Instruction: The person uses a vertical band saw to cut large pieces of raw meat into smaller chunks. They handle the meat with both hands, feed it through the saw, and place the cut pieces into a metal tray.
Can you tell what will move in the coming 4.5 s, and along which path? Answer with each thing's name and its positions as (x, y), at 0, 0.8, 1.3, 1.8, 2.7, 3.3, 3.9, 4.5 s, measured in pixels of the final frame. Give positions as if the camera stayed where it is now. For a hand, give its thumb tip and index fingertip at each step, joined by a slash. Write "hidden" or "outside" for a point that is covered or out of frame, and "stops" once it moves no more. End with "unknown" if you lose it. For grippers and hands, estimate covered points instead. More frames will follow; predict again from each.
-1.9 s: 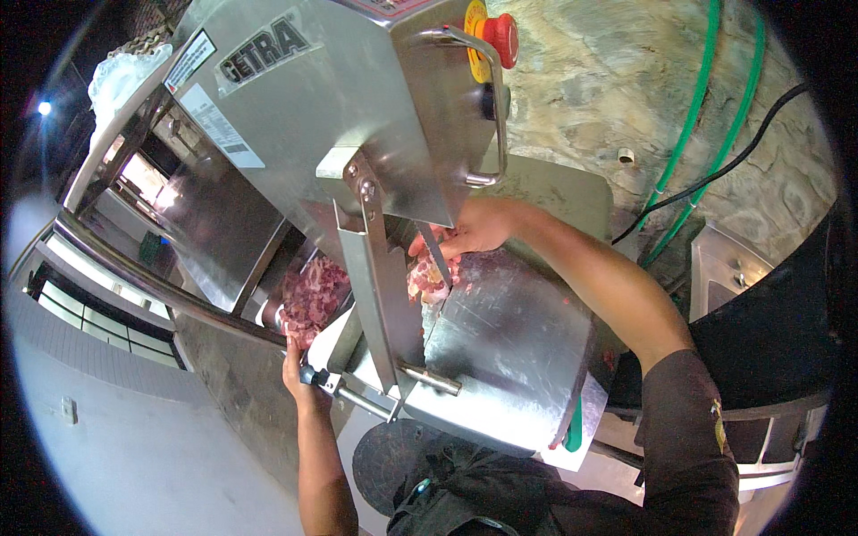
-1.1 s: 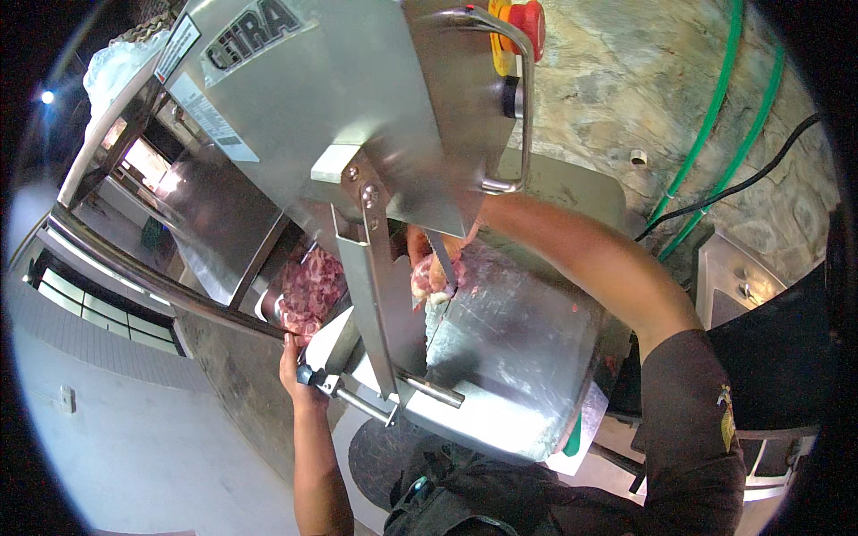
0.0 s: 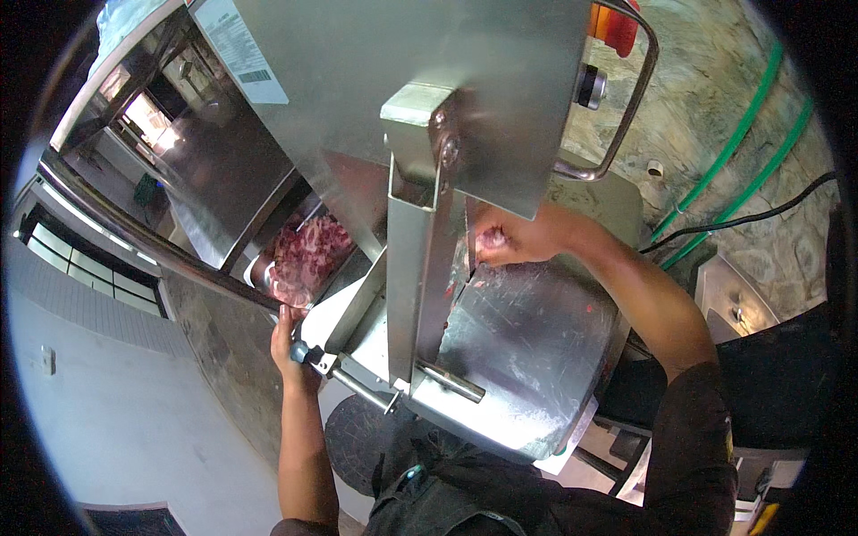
small raw meat chunk: (492, 241) (575, 267) (302, 444) (282, 275) hidden hidden hidden hidden
left hand: (278, 309)/(297, 309) (287, 306)/(308, 309) (295, 453)/(324, 407) (268, 268)/(280, 268) (284, 313)/(295, 299) (274, 278)/(304, 281) (279, 286)/(309, 288) (319, 314)/(335, 309)
right hand: (487, 262)/(477, 246) (572, 314)/(553, 260) (303, 462)/(279, 414) (296, 439)/(304, 419) (693, 264)/(696, 241) (579, 17)/(585, 2) (594, 79)/(602, 63) (706, 422)/(704, 409)

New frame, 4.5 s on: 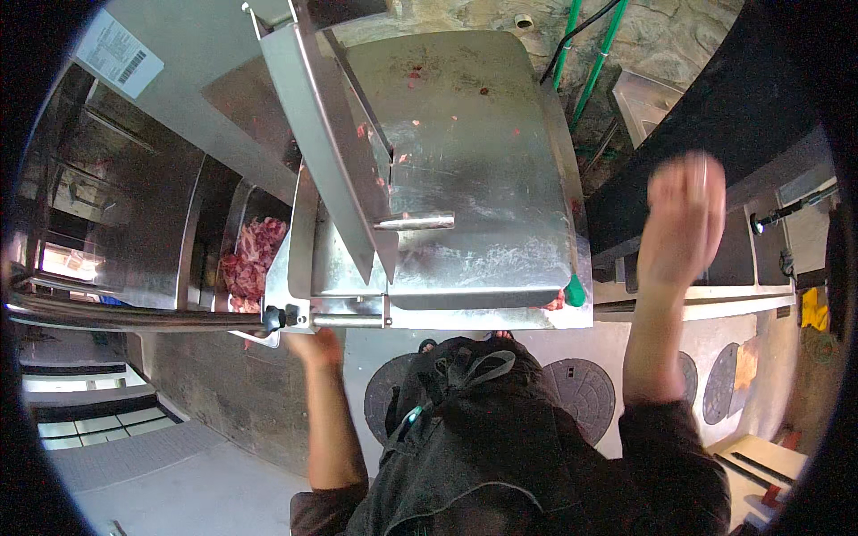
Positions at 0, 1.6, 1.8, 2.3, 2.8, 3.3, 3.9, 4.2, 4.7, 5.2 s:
large bone-in piece of raw meat: (555, 301) (637, 374) (640, 283) (573, 204) (541, 202) (509, 192) (511, 182) (513, 177) (518, 162) (532, 151)
steel saw pusher arm with handle: (328, 154) (328, 154) (328, 154) (328, 154) (332, 134) (324, 142) (327, 129) (332, 133) (366, 152) (381, 134)
left hand: (288, 305)/(299, 293) (573, 386)/(538, 342) (549, 295)/(514, 252) (504, 334)/(502, 292) (460, 279)/(471, 219) (455, 278)/(456, 226) (475, 263)/(467, 230) (463, 264)/(461, 223) (487, 250)/(478, 232) (494, 226)/(483, 217)
right hand: (695, 176)/(684, 168) (679, 391)/(705, 353) (705, 329)/(722, 287) (672, 254)/(677, 198) (647, 233)/(644, 169) (617, 206)/(606, 146) (615, 214)/(611, 154) (616, 214)/(612, 156) (612, 214)/(609, 154) (618, 200)/(619, 144)

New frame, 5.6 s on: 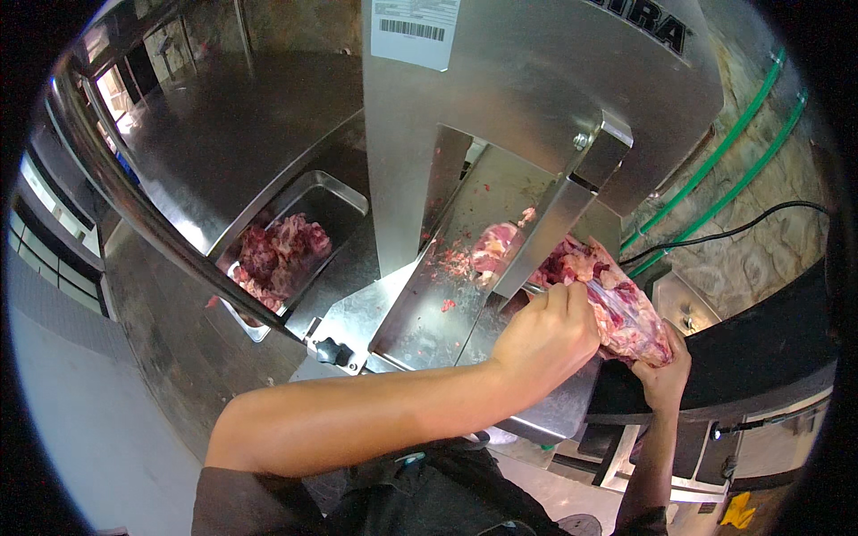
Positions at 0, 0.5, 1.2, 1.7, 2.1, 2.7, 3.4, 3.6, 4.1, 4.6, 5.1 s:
large bone-in piece of raw meat: (607, 300) (613, 290) (612, 333) (600, 334) (595, 328) (596, 332) (588, 317) (587, 310) (590, 305) (594, 300) (597, 297)
steel saw pusher arm with handle: (544, 239) (550, 230) (546, 246) (543, 266) (556, 277) (543, 279) (549, 269) (549, 265) (555, 261) (561, 256) (562, 251)
left hand: (565, 332)/(560, 320) (569, 321)/(564, 310) (563, 339)/(555, 323) (558, 390)/(549, 372) (572, 376)/(571, 358) (585, 376)/(577, 348) (569, 367)/(557, 348) (572, 362)/(558, 343) (572, 356)/(560, 337) (575, 350)/(564, 333) (574, 344)/(565, 326)
right hand: (637, 362)/(659, 323) (640, 354)/(664, 321) (644, 400)/(662, 364) (628, 383)/(640, 342) (617, 377)/(635, 335) (615, 377)/(632, 336) (618, 367)/(632, 325) (620, 365)/(634, 323) (622, 362)/(636, 322) (623, 353)/(638, 311) (626, 346)/(641, 302)

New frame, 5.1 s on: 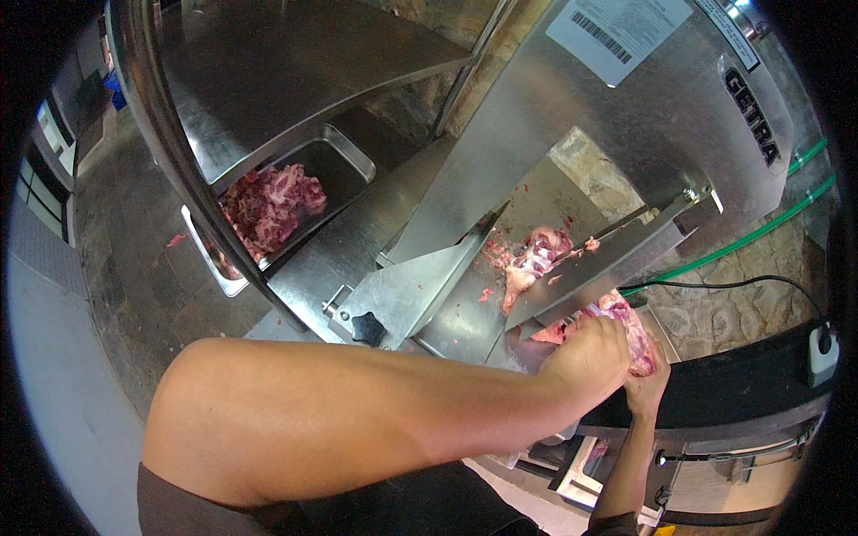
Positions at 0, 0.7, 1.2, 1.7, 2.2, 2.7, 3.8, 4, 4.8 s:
large bone-in piece of raw meat: (613, 326) (609, 324) (615, 324) (615, 324) (592, 309) (585, 352) (522, 476) (481, 462) (382, 371)
steel saw pusher arm with handle: (597, 277) (590, 269) (567, 261) (567, 252) (563, 245) (601, 273) stops
left hand: (589, 366)/(584, 347) (581, 359)/(578, 344) (564, 353)/(568, 341) (558, 352)/(566, 343) (557, 348)/(566, 337) (550, 407)/(560, 392) (504, 445)/(498, 426) (450, 418)/(449, 403) (378, 358)/(373, 348)
right hand: (618, 372)/(637, 335) (615, 372)/(631, 333) (704, 256)/(712, 236) (698, 218)/(696, 203) (589, 358)/(612, 303) (590, 404)/(608, 352) (511, 515)/(531, 485) (480, 489)/(513, 465) (533, 477)/(534, 452)

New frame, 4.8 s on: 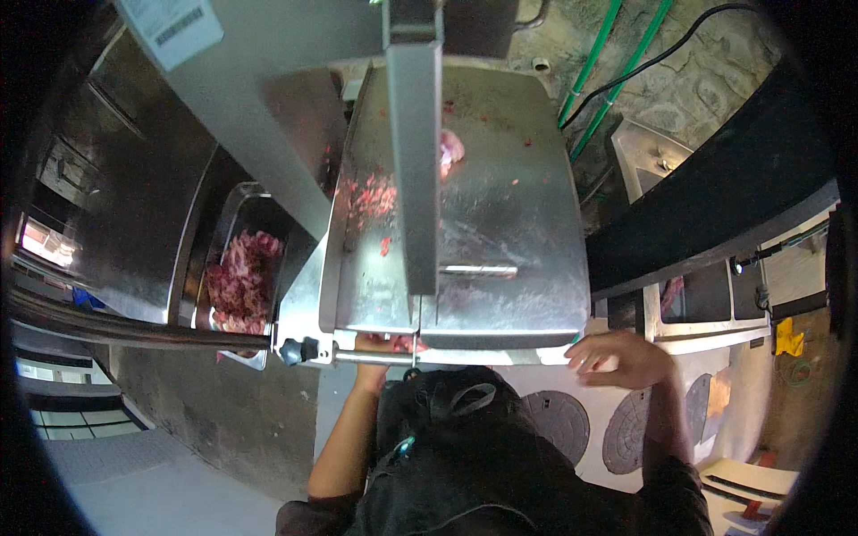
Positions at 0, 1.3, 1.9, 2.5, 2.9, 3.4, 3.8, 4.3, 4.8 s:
raw meat slice with fatty tip: (449, 150) (423, 160) (425, 160) (426, 156) (453, 128) (446, 122) (440, 117) (444, 139) (533, 164)
left hand: (397, 336)/(388, 329) (333, 366)/(323, 362) (244, 324)/(252, 308) (243, 330)/(248, 312) (241, 337)/(255, 327) (241, 336)/(257, 331) (243, 335)/(260, 333) (248, 331)/(262, 326) (264, 314)/(279, 314)
right hand: (576, 380)/(568, 350) (427, 182)/(414, 152) (423, 184)/(424, 158) (430, 185)/(399, 167) (436, 155)/(423, 150) (390, 146)/(386, 139) (438, 132)/(440, 122) (442, 164)/(432, 143) (518, 170)/(522, 166)

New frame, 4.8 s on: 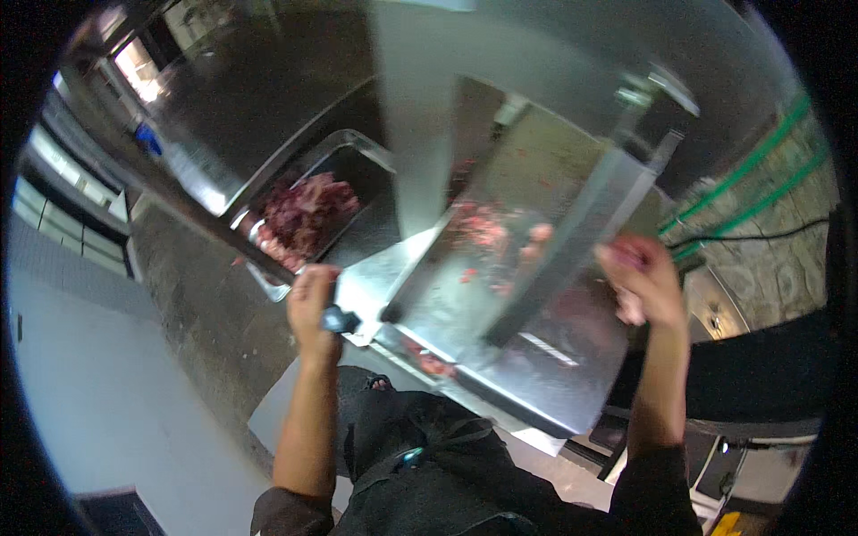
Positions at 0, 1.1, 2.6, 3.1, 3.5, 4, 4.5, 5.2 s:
large bone-in piece of raw meat: (429, 360) (429, 360) (433, 384) (438, 398) (437, 397) (435, 397) stops
green-handled knife: (563, 420) (563, 420) (487, 450) (471, 404) (469, 405) (472, 407) (460, 403) (420, 356)
left hand: (321, 265)/(333, 272) (318, 357)/(320, 356) (410, 359)/(407, 351) (420, 380)/(419, 367) (425, 386)/(424, 377) (422, 382)/(419, 376) (418, 381)/(416, 376) (411, 377)/(411, 372)
right hand: (610, 274)/(613, 270) (380, 407)/(383, 397) (488, 500)/(500, 493) (489, 447)/(497, 446) (493, 446)/(501, 443) (490, 441)/(499, 432) (478, 434)/(487, 430) (446, 406)/(456, 400)

